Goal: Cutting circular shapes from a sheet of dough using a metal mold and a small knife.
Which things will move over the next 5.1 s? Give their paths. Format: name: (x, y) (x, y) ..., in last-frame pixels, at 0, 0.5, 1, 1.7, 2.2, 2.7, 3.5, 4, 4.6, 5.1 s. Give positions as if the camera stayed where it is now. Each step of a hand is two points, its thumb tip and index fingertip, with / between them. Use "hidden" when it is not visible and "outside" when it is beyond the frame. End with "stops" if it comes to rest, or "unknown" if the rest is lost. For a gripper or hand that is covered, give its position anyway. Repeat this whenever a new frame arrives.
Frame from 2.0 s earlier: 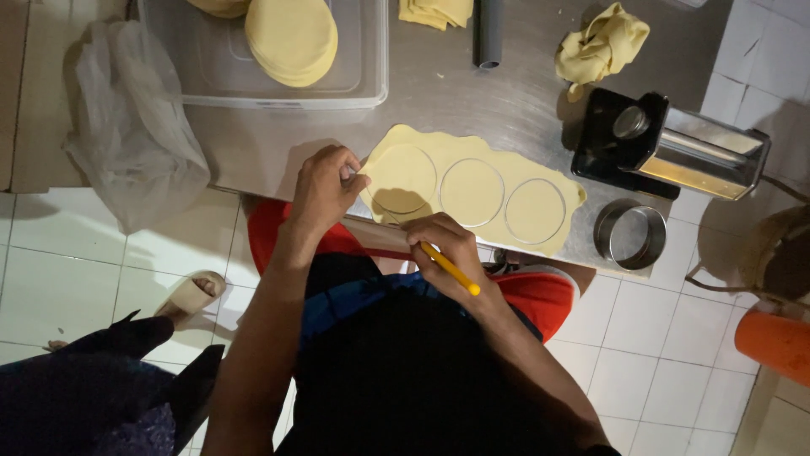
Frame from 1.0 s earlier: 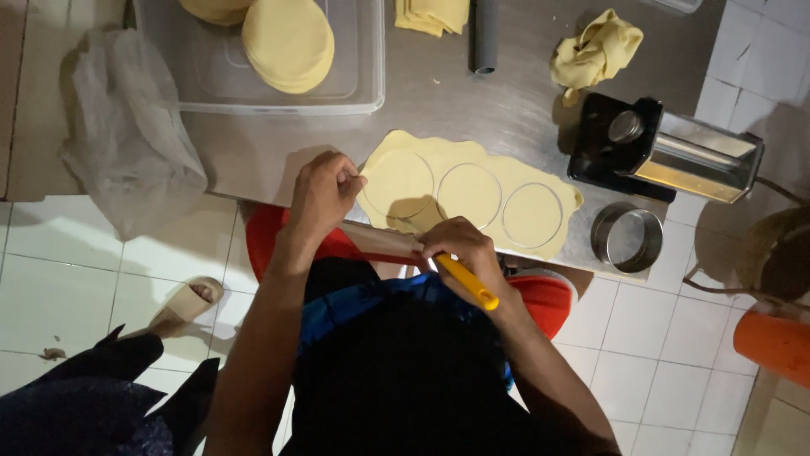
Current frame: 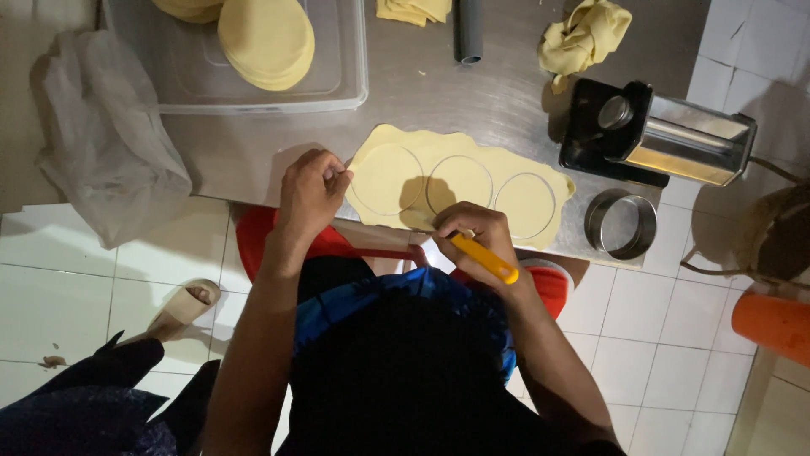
small knife with yellow handle: (467, 247) (474, 231) (477, 226) (478, 226) (549, 246) (554, 248) (550, 245) (515, 238) (509, 230) (498, 237)
sheet of yellow dough with circular cuts: (458, 186) (458, 186) (458, 186) (458, 186) (458, 186) (465, 189) (473, 187) (479, 189) (483, 188) (486, 188)
left hand: (349, 175)/(342, 174) (348, 176)/(343, 174) (349, 175)/(341, 174) (351, 176)/(343, 174) (354, 175)/(347, 173) (358, 174)/(352, 167) (399, 168)/(394, 149) (416, 173)/(413, 152) (427, 183)/(428, 161) (427, 182)/(427, 160)
right hand: (432, 236)/(440, 238) (441, 225)/(449, 229) (447, 219)/(453, 222) (447, 219)/(455, 220) (509, 224)/(524, 226) (518, 223)/(525, 224) (515, 223)/(521, 222) (486, 221)/(491, 219) (480, 211)/(487, 212) (470, 216)/(473, 218)

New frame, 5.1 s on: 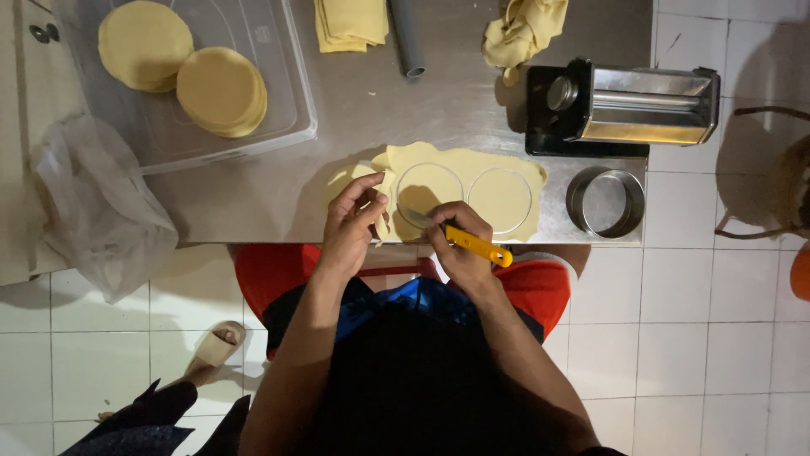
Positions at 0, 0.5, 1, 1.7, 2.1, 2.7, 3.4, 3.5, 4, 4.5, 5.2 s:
small knife with yellow handle: (459, 238) (449, 243) (449, 253) (462, 271) (464, 273) (478, 268) (512, 269) (518, 259) (486, 188) (459, 187) (453, 185)
sheet of yellow dough with circular cuts: (449, 193) (448, 192) (448, 194) (448, 194) (447, 195) (447, 189) (451, 194) (452, 196) (445, 196) (440, 200) (434, 203)
left hand: (384, 197)/(383, 176) (381, 197)/(380, 178) (380, 198)/(380, 179) (373, 193)/(371, 176) (368, 192)/(367, 174) (366, 191)/(366, 175) (370, 185)/(367, 181) (371, 181)/(366, 177) (392, 169)/(365, 137) (389, 172)/(392, 154) (390, 164)/(393, 153)
right hand: (429, 222)/(430, 224) (424, 224)/(424, 228) (422, 233)/(422, 241) (438, 254)/(437, 258) (441, 257)/(438, 258) (455, 256)/(454, 260) (476, 245)/(483, 250) (481, 239)/(492, 239) (444, 191)/(464, 181) (423, 188)/(436, 185) (421, 186)/(433, 183)

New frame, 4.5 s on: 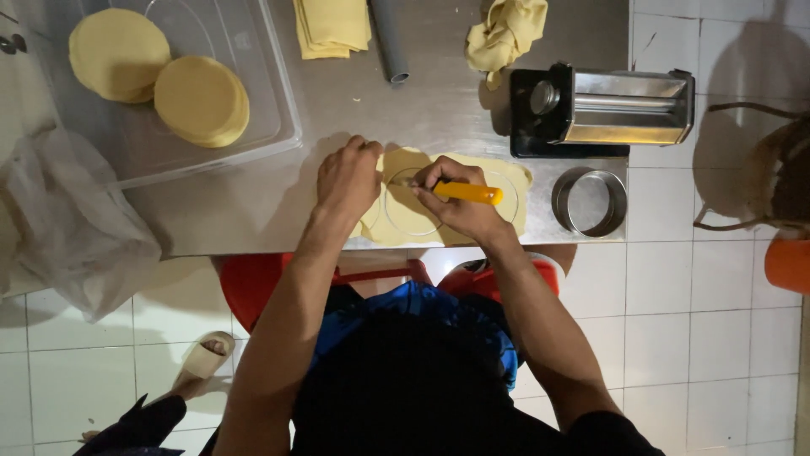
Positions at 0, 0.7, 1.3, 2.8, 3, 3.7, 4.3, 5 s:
small knife with yellow handle: (447, 190) (441, 188) (459, 171) (504, 197) (506, 204) (514, 223) (514, 235) (522, 246)
right hand: (411, 192)/(424, 189) (409, 190)/(421, 187) (427, 173)/(441, 172) (465, 183)/(481, 190) (469, 191)/(483, 200) (481, 205)/(489, 216) (479, 217)/(485, 225) (487, 227)/(490, 233)

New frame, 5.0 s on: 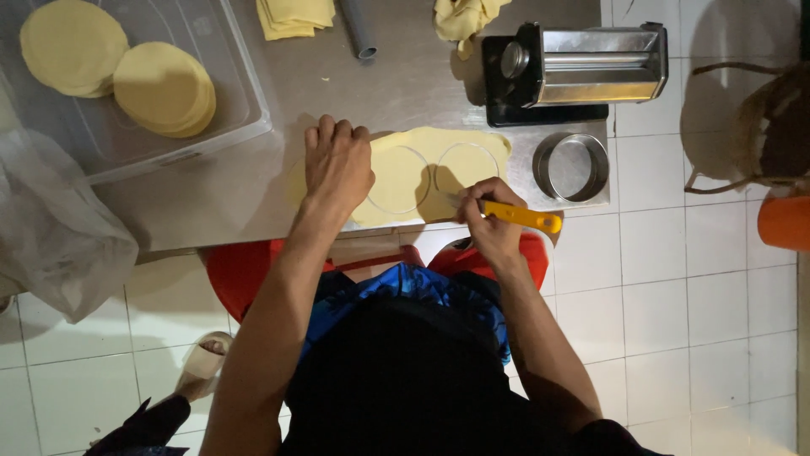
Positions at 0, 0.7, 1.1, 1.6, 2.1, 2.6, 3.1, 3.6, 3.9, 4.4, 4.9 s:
small knife with yellow handle: (500, 212) (527, 213) (531, 208) (516, 220) (493, 220) (487, 231) (483, 253) (489, 259) (496, 259) (507, 264) (517, 260)
sheet of yellow dough with circular cuts: (419, 176) (430, 178) (438, 176) (449, 176) (447, 175) (448, 171) stops
left hand: (359, 161)/(358, 146) (383, 168)/(384, 165) (407, 162)/(403, 160) (420, 161)/(415, 160) (420, 165)/(415, 167) (421, 162)/(416, 163) (419, 162)/(416, 165) (417, 161)/(415, 163) (418, 161)/(416, 162) (418, 161)/(416, 163) (424, 157)/(418, 159)
right hand: (464, 195)/(467, 201) (489, 189)/(498, 196) (499, 184)/(507, 191) (478, 196)/(487, 204) (465, 194)/(468, 203) (461, 207)/(461, 219) (462, 224)/(459, 235) (471, 233)/(466, 238) (477, 236)/(472, 239) (481, 241)/(483, 241) (489, 239)/(495, 242)

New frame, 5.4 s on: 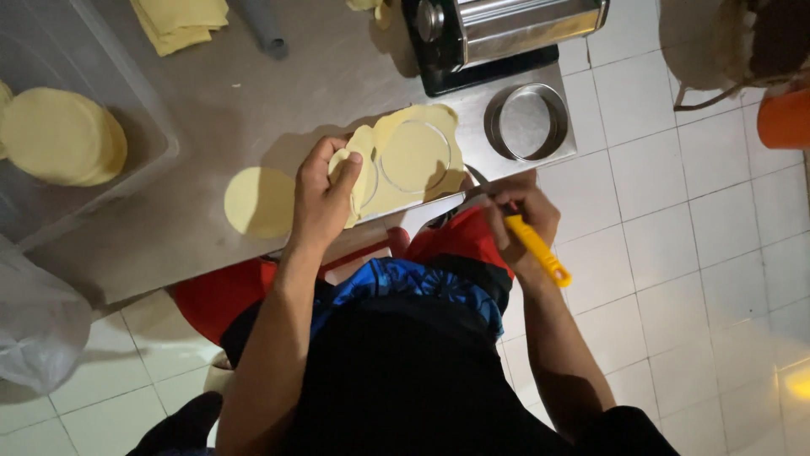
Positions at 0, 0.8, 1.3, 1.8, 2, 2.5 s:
small knife with yellow handle: (519, 227) (414, 138) (442, 190) (448, 259) (387, 298) (486, 220)
sheet of yellow dough with circular cuts: (390, 162) (383, 201) (392, 222) (390, 243) (382, 241) (340, 160)
left hand: (352, 158)/(356, 161) (369, 209)/(372, 211) (369, 243)/(372, 245) (381, 273)/(370, 248) (408, 286)/(377, 237) (314, 132)/(334, 121)
right hand: (484, 202)/(493, 204) (452, 146)/(432, 129) (475, 197)/(464, 183) (452, 262)/(437, 246) (380, 296)/(365, 276) (455, 238)/(456, 224)

